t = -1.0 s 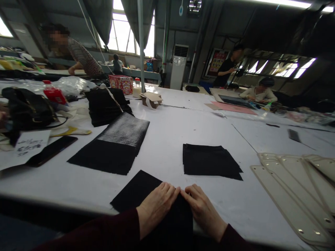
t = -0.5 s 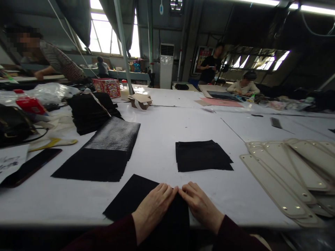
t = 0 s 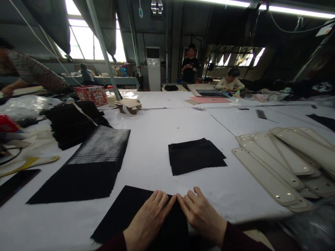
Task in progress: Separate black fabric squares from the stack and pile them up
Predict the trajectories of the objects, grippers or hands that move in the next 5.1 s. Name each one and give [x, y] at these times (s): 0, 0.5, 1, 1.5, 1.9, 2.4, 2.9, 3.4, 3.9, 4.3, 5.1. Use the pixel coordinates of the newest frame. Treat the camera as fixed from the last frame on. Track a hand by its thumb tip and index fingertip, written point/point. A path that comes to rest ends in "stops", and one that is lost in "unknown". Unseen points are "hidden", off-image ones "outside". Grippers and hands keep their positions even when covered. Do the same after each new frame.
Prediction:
left hand: [165, 210]/[176, 196] [165, 210]/[176, 195] [168, 211]/[176, 195] [169, 199]/[169, 202] [177, 200]/[177, 203] [176, 198]/[175, 202] [176, 199]/[180, 197] [172, 198]/[178, 197] [172, 199]/[176, 196] [173, 197]/[176, 199] [170, 203]/[177, 199]
right hand: [185, 205]/[177, 195] [187, 205]/[178, 195] [185, 198]/[173, 186] [185, 222]/[176, 220] [186, 220]/[176, 212] [186, 219]/[179, 220] [186, 217]/[178, 216] [184, 198]/[179, 200] [183, 197]/[176, 192] [183, 196]/[175, 196] [184, 202]/[176, 196]

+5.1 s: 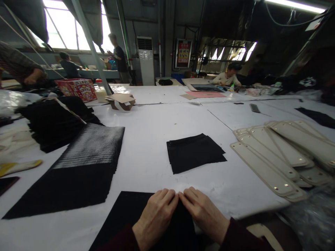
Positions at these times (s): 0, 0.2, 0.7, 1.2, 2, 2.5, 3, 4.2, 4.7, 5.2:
black fabric square: [147, 224] [147, 224] [147, 225] [146, 227] [145, 226] [155, 215] [171, 189] [185, 154] stops
black fabric square: [65, 188] [65, 188] [65, 188] [65, 188] [65, 188] [65, 188] [65, 188] [78, 183] [101, 195] [128, 209]
left hand: [173, 204]/[179, 200] [172, 205]/[179, 200] [173, 207]/[182, 197] [173, 208]/[181, 197] [125, 208]/[134, 194] [123, 207]/[125, 204] [155, 174]/[154, 167] [61, 185]/[61, 189] unknown
right hand: [187, 202]/[178, 196] [188, 203]/[179, 197] [189, 205]/[181, 198] [192, 198]/[179, 188] [186, 211]/[173, 195] [188, 211]/[176, 195] [205, 175]/[194, 163] [96, 186]/[88, 187] [94, 188]/[88, 191] [127, 189]/[133, 194]

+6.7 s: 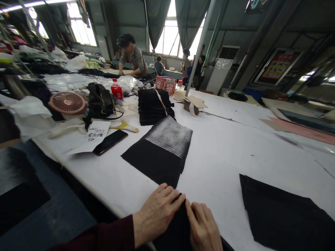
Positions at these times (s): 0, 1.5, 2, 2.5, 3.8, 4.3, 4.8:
black fabric square: [177, 227] [192, 243] [193, 220] outside outside outside outside
left hand: [178, 208]/[187, 197] [183, 216]/[191, 203] [189, 208]/[193, 205] [195, 234]/[204, 216] outside/[230, 244] outside outside
right hand: [194, 216]/[186, 199] [205, 224]/[193, 210] unknown

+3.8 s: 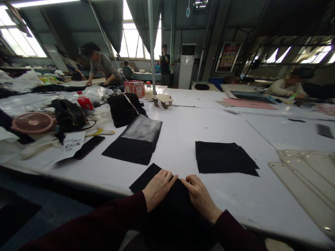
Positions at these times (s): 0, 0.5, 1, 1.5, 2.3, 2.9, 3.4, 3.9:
black fabric square: [169, 197] [172, 199] [175, 197] [180, 194] [181, 181] [164, 181] [165, 184] [184, 174]
left hand: [170, 184]/[178, 175] [175, 187]/[184, 179] [180, 189]/[190, 183] [182, 192]/[193, 187] [180, 193]/[196, 189] [184, 194]/[192, 184] [146, 169]/[157, 167] [165, 174]/[167, 171]
right hand: [188, 185]/[180, 180] [194, 190]/[186, 185] [199, 193]/[190, 188] [201, 195]/[196, 192] [205, 198]/[198, 191] [198, 198]/[187, 180] [196, 198]/[188, 183] [211, 192]/[203, 185]

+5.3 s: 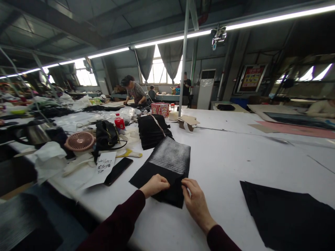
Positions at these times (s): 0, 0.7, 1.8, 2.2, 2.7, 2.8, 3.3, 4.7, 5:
black fabric square: [163, 185] [106, 159] outside outside outside outside [197, 246] [202, 249] outside
left hand: [168, 188]/[169, 189] [97, 163]/[105, 162] outside outside/[213, 244] [188, 224]/[194, 208] [189, 223]/[194, 208] [188, 221]/[191, 208] [188, 220]/[193, 209] [189, 221]/[195, 211]
right hand: [184, 187]/[179, 184] [178, 190]/[175, 190] [206, 226]/[201, 220] [201, 217]/[198, 218] [204, 224]/[194, 211] [204, 225]/[193, 210] [205, 225]/[191, 210] [203, 225]/[192, 211] [205, 224]/[194, 215]

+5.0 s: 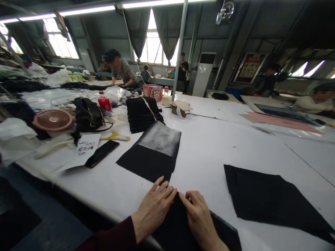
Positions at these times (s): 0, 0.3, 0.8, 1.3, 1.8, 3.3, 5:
black fabric square: [186, 227] [188, 232] [192, 240] [194, 243] outside [202, 244] [182, 214]
left hand: [172, 200]/[179, 191] [172, 204]/[180, 192] [177, 208]/[188, 197] [182, 215]/[198, 204] [193, 221]/[207, 211] [209, 235]/[228, 230] [216, 226]/[218, 224]
right hand: [188, 202]/[178, 195] [194, 205]/[183, 198] [202, 213]/[192, 202] [212, 219]/[201, 209] [222, 227]/[212, 218] [250, 248]/[241, 240] unknown

